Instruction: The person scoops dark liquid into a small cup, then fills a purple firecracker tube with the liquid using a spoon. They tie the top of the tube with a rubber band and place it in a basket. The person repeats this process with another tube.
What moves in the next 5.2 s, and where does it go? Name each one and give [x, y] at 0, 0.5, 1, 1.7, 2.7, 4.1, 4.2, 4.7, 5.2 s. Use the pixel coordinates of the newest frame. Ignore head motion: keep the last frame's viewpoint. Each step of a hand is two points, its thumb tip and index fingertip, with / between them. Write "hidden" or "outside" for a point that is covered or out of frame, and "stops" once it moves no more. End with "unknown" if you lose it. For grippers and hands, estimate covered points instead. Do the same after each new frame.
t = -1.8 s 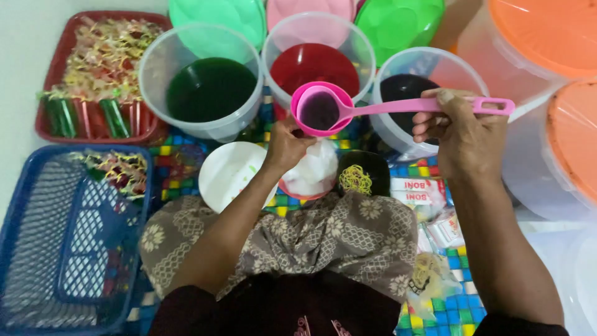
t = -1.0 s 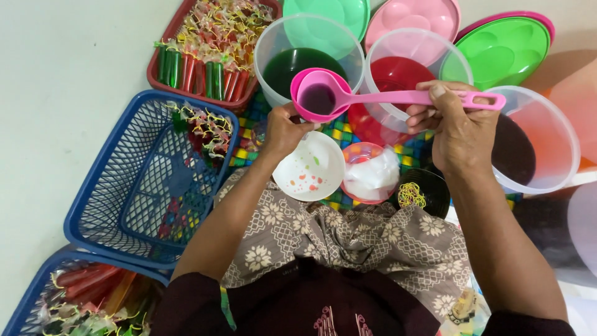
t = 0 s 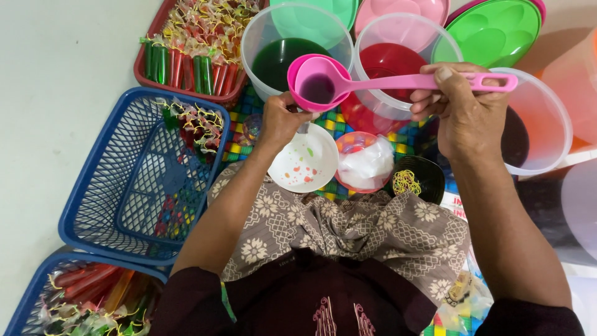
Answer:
pink plastic ladle: [389, 83] [389, 84] [386, 86] [384, 84] [486, 91] outside [578, 124] [571, 118] outside
magenta plastic funnel: [318, 83] [318, 84] [317, 85] [314, 87] [371, 99] [466, 117] [468, 117] [471, 118] [463, 116]
left hand: [324, 114]/[316, 97] [324, 114]/[317, 98] [322, 114]/[316, 98] [315, 122]/[313, 108] [368, 129]/[366, 117] [459, 138]/[460, 131] [462, 138]/[462, 131] [464, 138]/[465, 128] [456, 137]/[456, 127]
right hand: [441, 70]/[423, 72] [442, 70]/[425, 72] [441, 70]/[424, 72] [444, 60]/[429, 66] [520, 82]/[506, 88] [594, 137]/[585, 136] [562, 144]/[558, 139] [515, 168]/[516, 158] outside

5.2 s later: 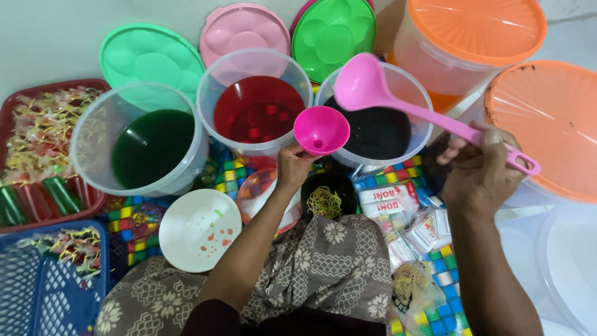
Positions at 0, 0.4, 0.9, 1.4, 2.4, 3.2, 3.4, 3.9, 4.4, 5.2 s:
pink plastic ladle: [420, 112] [328, 160] [252, 155] [230, 219] [215, 229] [222, 225] stops
magenta plastic funnel: [322, 131] [261, 163] [146, 207] [119, 225] [153, 214] [161, 213] [163, 212] [166, 211] [190, 204] [169, 210]
left hand: [326, 154]/[321, 144] [273, 182]/[267, 178] [167, 228]/[158, 226] [147, 240]/[136, 241] [174, 234]/[169, 233] [180, 228]/[180, 225] [182, 227]/[182, 224] [182, 223]/[179, 219] [179, 225]/[177, 220] [103, 265]/[98, 262]
right hand: [493, 133]/[475, 128] [373, 167]/[361, 159] [273, 184]/[269, 173] [239, 228]/[236, 221] [216, 245]/[213, 227] [175, 233]/[176, 222] [175, 231]/[175, 224] [180, 225]/[186, 217] [209, 211]/[210, 214] [185, 228]/[188, 218]

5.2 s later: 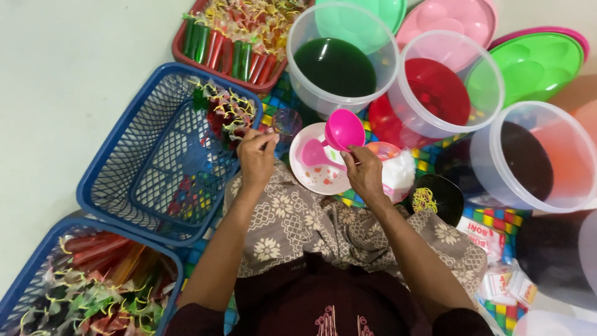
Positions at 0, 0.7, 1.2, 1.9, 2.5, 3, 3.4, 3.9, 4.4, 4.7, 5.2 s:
magenta plastic funnel: [344, 130] [288, 114] stops
plastic tube bag of dark purple liquid: hidden hidden [277, 142] [340, 154] [366, 168] [376, 175] [370, 176] [375, 167] [382, 155] [378, 155] [375, 156]
left hand: [277, 139]/[277, 135] [272, 139]/[275, 136] [279, 136]/[282, 132] [340, 151]/[343, 147] [371, 157]/[377, 154] [381, 158]/[385, 159] [383, 165]/[388, 165] [379, 151]/[382, 149] [385, 147]/[390, 145] [384, 142]/[391, 140] [375, 137]/[384, 127]
right hand: [343, 152]/[347, 146] [293, 135]/[292, 131] [301, 132]/[298, 121] [351, 141]/[350, 139] [366, 159]/[367, 157] [374, 164]/[375, 165] [372, 164]/[372, 161] [385, 149]/[382, 148] [386, 142]/[384, 141] stops

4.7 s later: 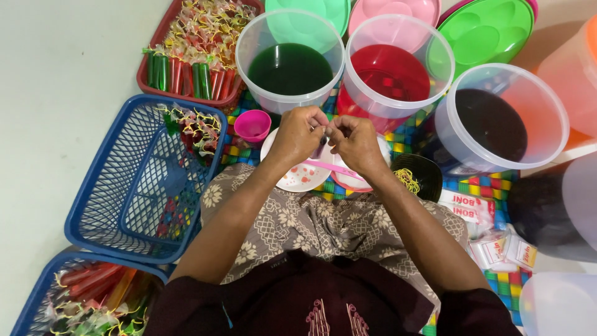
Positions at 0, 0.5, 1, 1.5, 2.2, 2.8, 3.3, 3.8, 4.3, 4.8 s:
plastic tube bag of dark purple liquid: [323, 143] [321, 145] [316, 140] [320, 139] [315, 148] [311, 161] [312, 172] [315, 170] stops
left hand: [324, 130]/[330, 126] [315, 127]/[322, 116] [327, 136]/[329, 131] [320, 135]/[323, 143] [322, 146]/[326, 147] [317, 142]/[318, 141] [309, 148]/[308, 147] [304, 147]/[303, 148] [305, 151]/[303, 150] [300, 153]/[299, 152]
right hand: [327, 128]/[326, 130] [328, 127]/[327, 128] [325, 129]/[325, 130] [323, 133]/[323, 133] [326, 144]/[334, 148] [305, 175]/[311, 151] [316, 180]/[309, 180] [315, 187]/[319, 177] [332, 180]/[324, 174] [328, 188]/[329, 176]

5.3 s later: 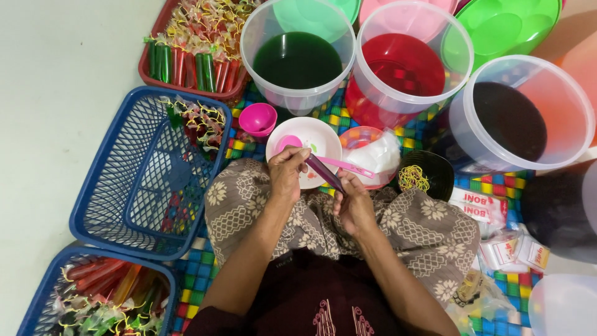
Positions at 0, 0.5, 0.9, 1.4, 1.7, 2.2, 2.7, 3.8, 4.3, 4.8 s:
right hand: [344, 180]/[340, 175] [340, 184]/[339, 176] [348, 175]/[345, 170] [342, 179]/[341, 170] [346, 176]/[340, 172] [337, 178]/[350, 161] [348, 174]/[343, 170] [352, 173]/[348, 165] [352, 171]/[352, 161] [349, 178]/[348, 169]

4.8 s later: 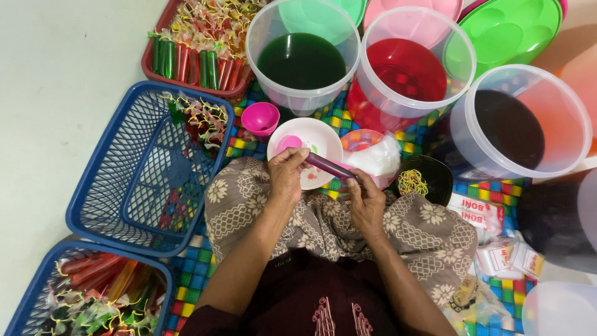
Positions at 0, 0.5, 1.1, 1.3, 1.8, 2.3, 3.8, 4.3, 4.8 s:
plastic tube bag of dark purple liquid: [329, 167] [328, 171] [324, 171] [323, 171] [326, 172] [329, 168] [392, 162] [403, 160] [404, 163]
left hand: [307, 150]/[306, 148] [310, 152]/[309, 151] [303, 150]/[302, 150] [302, 150]/[301, 151] [306, 153]/[306, 153] [305, 152]/[305, 153] [395, 152]/[389, 154] [403, 151]/[395, 156] [404, 154]/[397, 158]
right hand: [351, 179]/[351, 170] [354, 175]/[350, 171] [336, 187]/[343, 169] [335, 189]/[341, 171] [349, 183]/[343, 177] [350, 181]/[352, 168] [416, 162]/[416, 160] [402, 181]/[403, 180] [407, 174]/[408, 177]

